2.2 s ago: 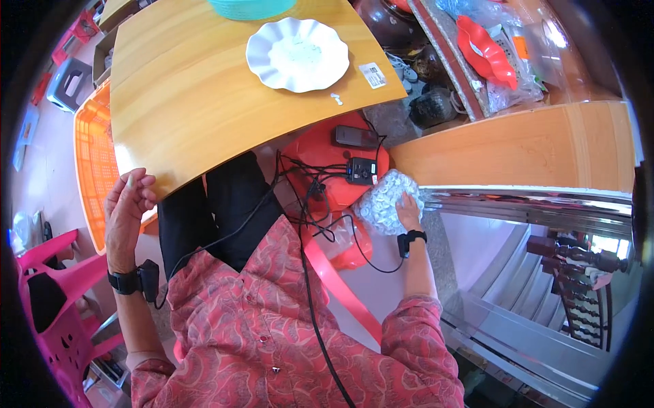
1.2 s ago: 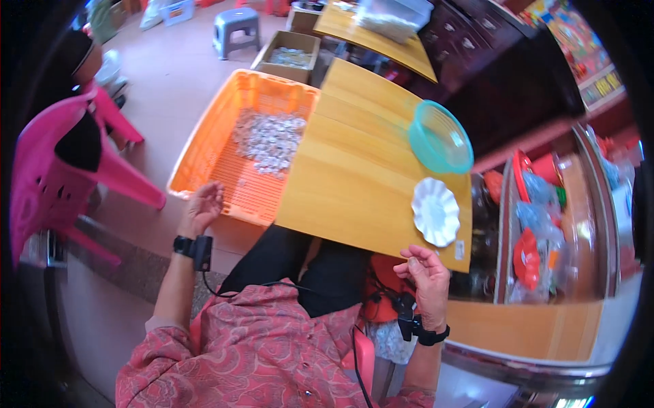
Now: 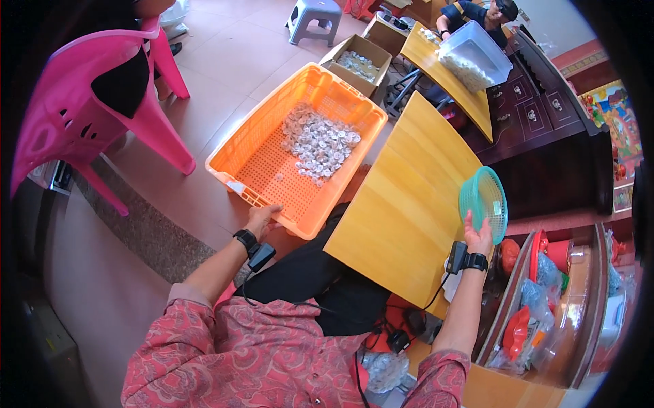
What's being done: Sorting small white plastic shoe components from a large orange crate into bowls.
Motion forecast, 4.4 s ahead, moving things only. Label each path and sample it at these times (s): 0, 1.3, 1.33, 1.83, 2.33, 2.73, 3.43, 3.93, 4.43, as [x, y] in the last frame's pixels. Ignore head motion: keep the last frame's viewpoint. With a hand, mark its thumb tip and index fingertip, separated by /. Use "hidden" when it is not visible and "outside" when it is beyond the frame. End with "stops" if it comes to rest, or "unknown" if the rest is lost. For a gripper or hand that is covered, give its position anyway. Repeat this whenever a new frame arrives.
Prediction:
large orange plastic crate: [298, 149] [275, 158] [275, 158] [275, 158] [267, 170] [275, 177] [277, 176] [272, 163] [278, 123]
teal plastic colander bowl: [482, 206] [264, 156] [263, 156] [260, 164] [242, 188] [251, 181] [252, 171] [250, 171] [279, 156]
left hand: [280, 205]/[277, 205] [213, 182]/[223, 168] [220, 183]/[227, 169] [240, 180]/[230, 177] [234, 195]/[214, 188] [247, 190]/[224, 177] [259, 180]/[237, 173] [261, 178]/[236, 173] [282, 175]/[256, 170]
right hand: [487, 216]/[483, 211] [297, 185]/[289, 179] [294, 185]/[287, 181] [325, 96]/[333, 102] [331, 116]/[335, 117] [341, 122]/[351, 121] [360, 132]/[366, 126] [355, 119]/[354, 109] [341, 92]/[343, 73]

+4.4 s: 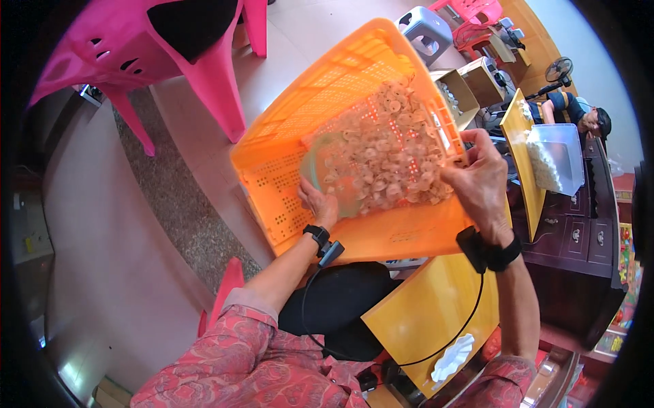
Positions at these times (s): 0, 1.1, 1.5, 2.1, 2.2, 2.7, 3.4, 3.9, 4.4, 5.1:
large orange plastic crate: [358, 158] [375, 153] [373, 155] [370, 152] [371, 150] [377, 149] [386, 152] [383, 153] [372, 141] [384, 140]
teal plastic colander bowl: [333, 171] [329, 187] [311, 182] [292, 177] [302, 179] [306, 178] [316, 182] [305, 186] [316, 193] [318, 196]
left hand: [327, 193]/[302, 176] [302, 208]/[301, 194] [288, 199]/[285, 180] [269, 198]/[264, 176] [274, 199]/[270, 175] [281, 195]/[279, 170] [279, 198]/[283, 178] [278, 204]/[276, 183] [293, 209]/[290, 187] [292, 211]/[291, 193]
right hand: [448, 166]/[460, 143] [453, 162]/[464, 141] [463, 153]/[472, 137] [472, 147]/[483, 128] [473, 147]/[486, 129] [489, 166]/[503, 155] [493, 162]/[501, 158] [485, 171]/[487, 153] [468, 176]/[468, 165] [458, 187]/[457, 173]

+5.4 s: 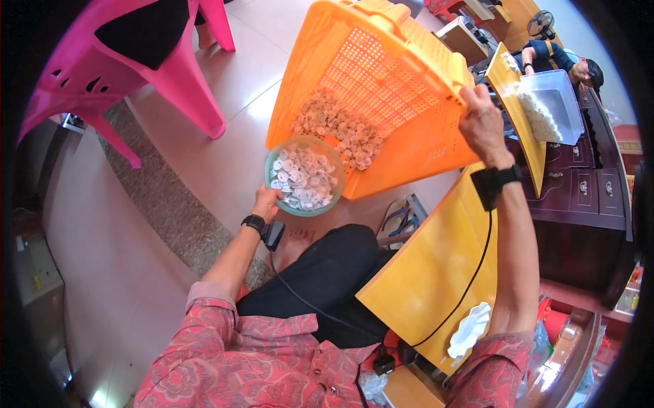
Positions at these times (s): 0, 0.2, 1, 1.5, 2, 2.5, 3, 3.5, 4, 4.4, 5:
large orange plastic crate: [370, 97] [380, 97] [372, 104] [387, 106] stops
teal plastic colander bowl: [305, 176] [304, 176] [312, 176] [335, 196] [436, 284] [451, 274] stops
left hand: [281, 195]/[279, 177] [280, 199]/[278, 178] [284, 196]/[283, 174] [274, 208]/[287, 184] [393, 278]/[405, 259] [425, 253]/[408, 248] [353, 99]/[349, 87] [340, 88]/[337, 72] [316, 86]/[315, 71] [332, 101]/[332, 85] [316, 165]/[311, 166]
right hand: [470, 107]/[463, 96] [483, 90]/[476, 79] [450, 139]/[452, 120] [470, 235]/[486, 215] [460, 340]/[460, 321] [334, 363]/[332, 354] [309, 342]/[331, 307] [304, 314]/[334, 272] [303, 314]/[323, 276] [298, 325]/[317, 286] [307, 368]/[309, 347]

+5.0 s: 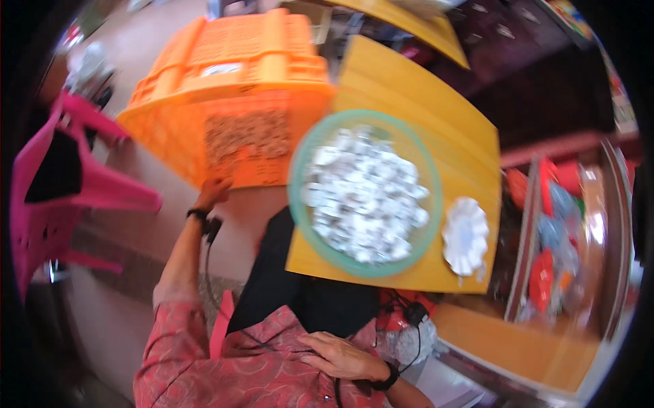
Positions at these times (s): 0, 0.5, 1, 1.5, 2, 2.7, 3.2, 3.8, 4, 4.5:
clear plastic bowl: hidden [583, 303] [583, 303] [583, 303] [583, 303] [579, 279] [586, 261] [549, 229] hidden [103, 394]
left hand: [231, 181]/[230, 185] [226, 214]/[225, 217] [232, 228]/[235, 232] [219, 234]/[223, 236] [227, 241]/[233, 241] [245, 239]/[249, 237] [225, 243]/[227, 239] [219, 227]/[221, 226] [206, 224]/[218, 220] [166, 262]/[177, 239]
right hand: [304, 361]/[299, 339] [308, 383]/[302, 369] [335, 357]/[335, 339] [452, 328]/[454, 321] [563, 284]/[563, 284] [568, 276]/[578, 281] [583, 274]/[585, 273] [557, 300]/[562, 293] [331, 350]/[309, 359] [218, 299]/[207, 291]

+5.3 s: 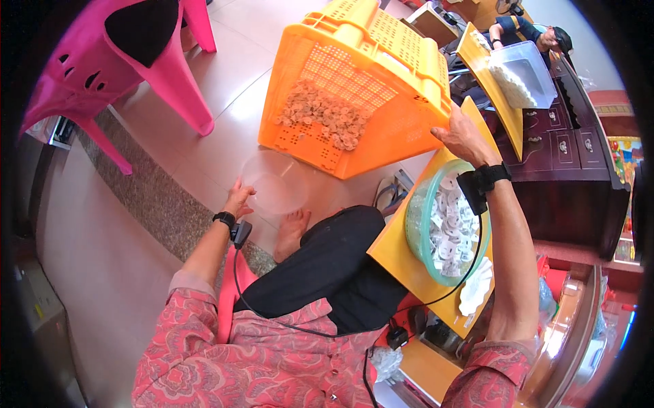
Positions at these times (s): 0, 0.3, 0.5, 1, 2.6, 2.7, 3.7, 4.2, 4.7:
large orange plastic crate: [355, 90] [348, 86] [350, 85] [347, 89] [367, 77] [369, 77] [374, 85] [375, 84] [369, 87]
clear plastic bowl: [274, 184] [278, 180] [283, 179] [259, 181] [259, 181] [259, 181] [259, 181] [259, 181] [255, 176]
left hand: [255, 191]/[243, 178] [264, 183]/[244, 177] [272, 182]/[248, 178] [264, 196]/[246, 188] [284, 105]/[284, 111] [289, 97]/[290, 104] [291, 59]/[302, 53] [298, 44]/[300, 48] [251, 195]/[243, 200]
right hand: [433, 127]/[446, 110] [427, 127]/[440, 96] [432, 110]/[437, 83] [429, 96]/[427, 85] [434, 95]/[434, 87] [432, 95]/[434, 87] [450, 91]/[447, 79] [462, 74]/[461, 73] [467, 73]/[463, 70]

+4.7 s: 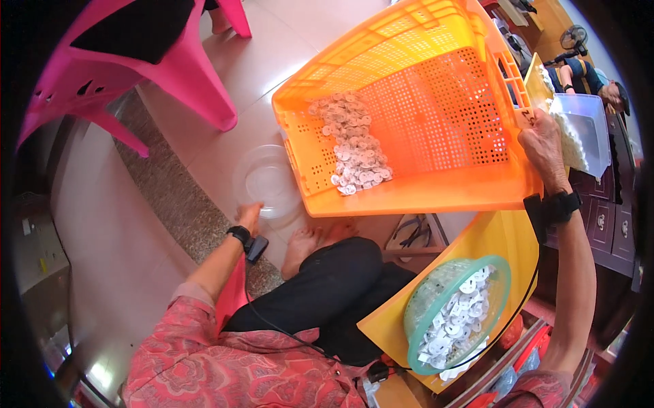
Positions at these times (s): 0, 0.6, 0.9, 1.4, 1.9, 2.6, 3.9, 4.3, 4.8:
large orange plastic crate: [407, 120] [401, 117] [406, 115] [399, 127] [391, 167] [394, 180] [393, 192] [395, 188] [386, 189]
clear plastic bowl: [268, 184] [268, 152] [287, 185] stops
left hand: [260, 203]/[252, 205] [273, 181]/[272, 182] [331, 196]/[338, 212] [339, 199]/[351, 196] [342, 211]/[351, 203] [342, 216]/[352, 206] [341, 219]/[353, 209] [340, 215]/[350, 204] [335, 214]/[341, 200]
right hand: [530, 129]/[525, 123] [533, 131]/[527, 121] [531, 133]/[522, 118] [519, 176]/[516, 166] [415, 316]/[422, 311] [382, 326]/[387, 324] [367, 337]/[369, 342] [376, 338]/[376, 339] [425, 318]/[432, 317]

